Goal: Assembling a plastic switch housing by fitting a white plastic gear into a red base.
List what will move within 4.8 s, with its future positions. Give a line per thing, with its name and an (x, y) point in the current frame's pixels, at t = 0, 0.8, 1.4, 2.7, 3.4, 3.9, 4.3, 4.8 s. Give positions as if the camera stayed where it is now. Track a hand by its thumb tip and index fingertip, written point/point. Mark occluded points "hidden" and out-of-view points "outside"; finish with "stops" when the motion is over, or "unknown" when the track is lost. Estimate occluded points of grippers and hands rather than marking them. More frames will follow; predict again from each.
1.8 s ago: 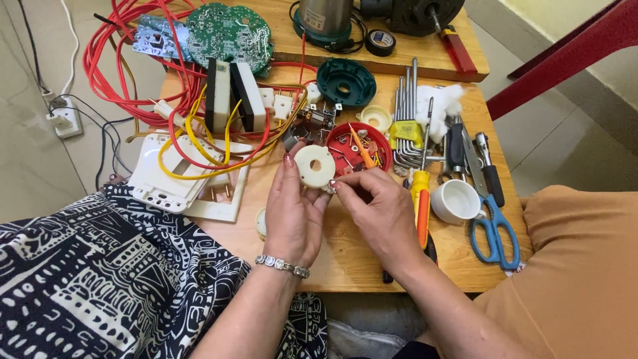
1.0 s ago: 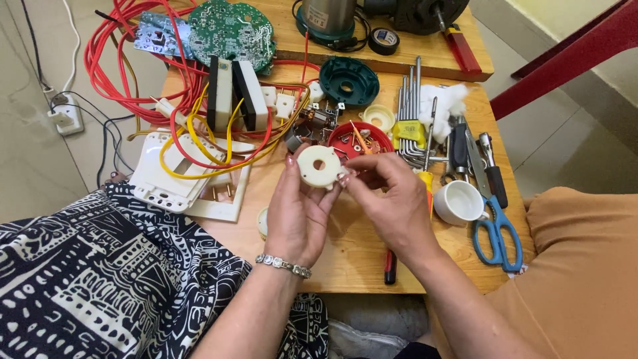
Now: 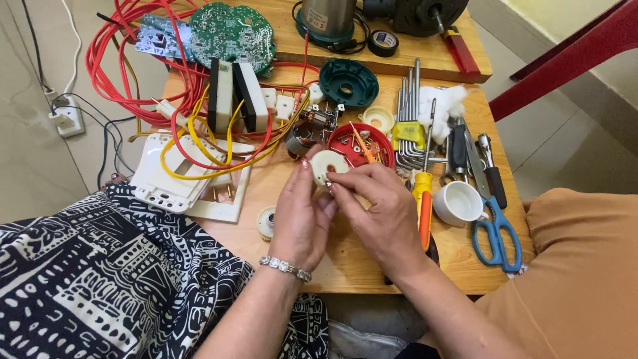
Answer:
flat cream plastic cover disc: (329, 168) (335, 175) (331, 170) (341, 178) (333, 171) (345, 194) (325, 167) (343, 175)
small cotton wad: (328, 182) (335, 181) (330, 185) (356, 166) (350, 171) (344, 170) (361, 164) (355, 161)
left hand: (303, 161)/(315, 147) (312, 165)/(324, 155) (306, 161)/(320, 147) (320, 163)/(333, 154) (313, 158)/(323, 146) (332, 173)/(342, 162) (308, 154)/(315, 141) (331, 166)/(333, 156)
right hand: (334, 186)/(326, 177) (339, 187)/(337, 178) (334, 189)/(332, 182) (362, 174)/(360, 167) (354, 178)/(352, 173) (350, 182)/(347, 174) (367, 171)/(366, 165) (357, 166)/(356, 158)

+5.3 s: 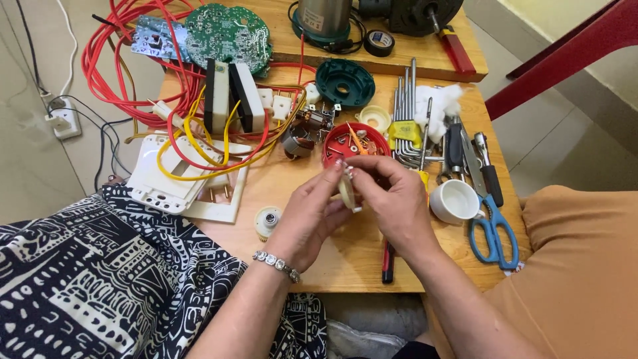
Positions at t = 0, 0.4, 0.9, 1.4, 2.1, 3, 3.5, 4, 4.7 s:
flat cream plastic cover disc: (346, 189) (348, 188) (351, 184) (337, 174) (341, 176) (337, 173) (351, 183) (340, 175) (347, 182)
small cotton wad: (348, 169) (350, 166) (352, 162) (341, 175) (336, 181) (342, 186) (357, 170) (346, 187) (354, 171)
left hand: (339, 165)/(348, 167) (338, 164)/(346, 165) (344, 170)/(344, 163) (338, 162)/(331, 151) (325, 159)/(344, 173) (326, 157)/(336, 162) (340, 168)/(347, 167) (338, 164)/(336, 158) (338, 162)/(346, 163)
right hand: (351, 176)/(344, 164) (357, 174)/(358, 165) (358, 172)/(359, 164) (346, 181)/(343, 175) (340, 184)/(339, 178) (348, 188)/(348, 179) (359, 175)/(359, 168) (348, 185)/(346, 178) (361, 176)/(360, 170)

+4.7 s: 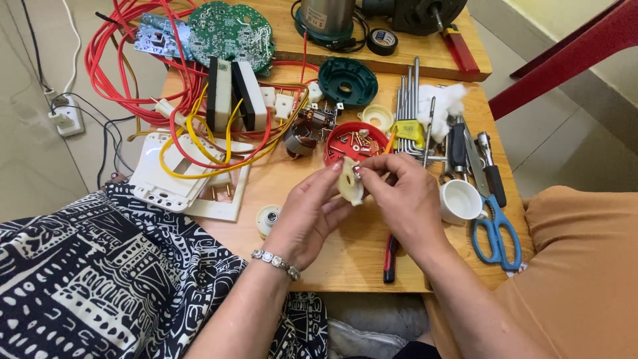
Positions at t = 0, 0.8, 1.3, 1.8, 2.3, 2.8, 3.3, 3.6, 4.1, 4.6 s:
flat cream plastic cover disc: (349, 182) (281, 185) stops
cream plastic cup-shaped gear housing: (377, 119) (377, 119) (377, 119) (377, 119) (377, 119) (371, 122) (381, 109) (347, 135) (324, 169) (327, 171)
small cotton wad: (356, 171) (353, 166) (361, 170) (368, 144) (362, 145) (364, 148) (368, 140) (344, 168) (326, 203) (351, 164)
red round dish of screws: (357, 149) (357, 149) (351, 154) (341, 157) (337, 147) (340, 148) (341, 154) (343, 161) stops
left hand: (341, 162)/(348, 163) (277, 165)/(280, 152) (350, 204)/(356, 179) (352, 205)/(334, 189) (354, 199)/(343, 178) (349, 204)/(343, 187) (357, 213)/(348, 190) (322, 168)/(318, 164) (303, 167)/(317, 164) (301, 167)/(315, 167)
right hand: (363, 176)/(362, 170) (362, 169)/(362, 164) (370, 170)/(370, 151) (373, 149)/(365, 142) (368, 143)/(368, 142) (370, 147)/(368, 149) (374, 140)/(369, 135) (350, 170)/(345, 163) (334, 203)/(320, 200) (356, 167)/(354, 157)

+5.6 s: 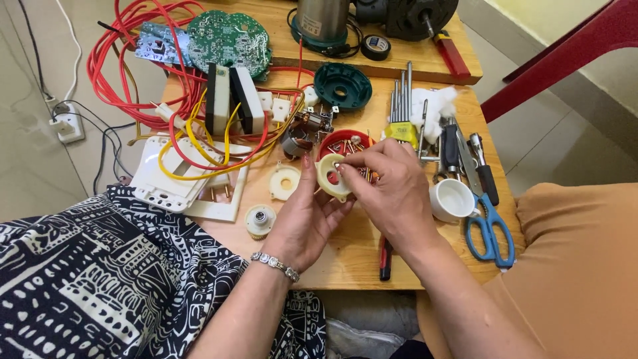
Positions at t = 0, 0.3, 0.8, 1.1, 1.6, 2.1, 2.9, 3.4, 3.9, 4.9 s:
small cotton wad: (338, 168) (338, 175) (329, 183) (336, 173) (339, 167) (333, 175) (337, 176) (336, 175) (328, 180) (330, 177)
right hand: (343, 169)/(343, 164) (348, 176)/(341, 170) (335, 186)/(332, 178) (345, 172)/(350, 167) (347, 171)/(346, 168) (339, 175)/(336, 171) (343, 172)/(342, 169) (344, 171)/(340, 169) (335, 178)/(331, 174) (338, 175)/(333, 170)

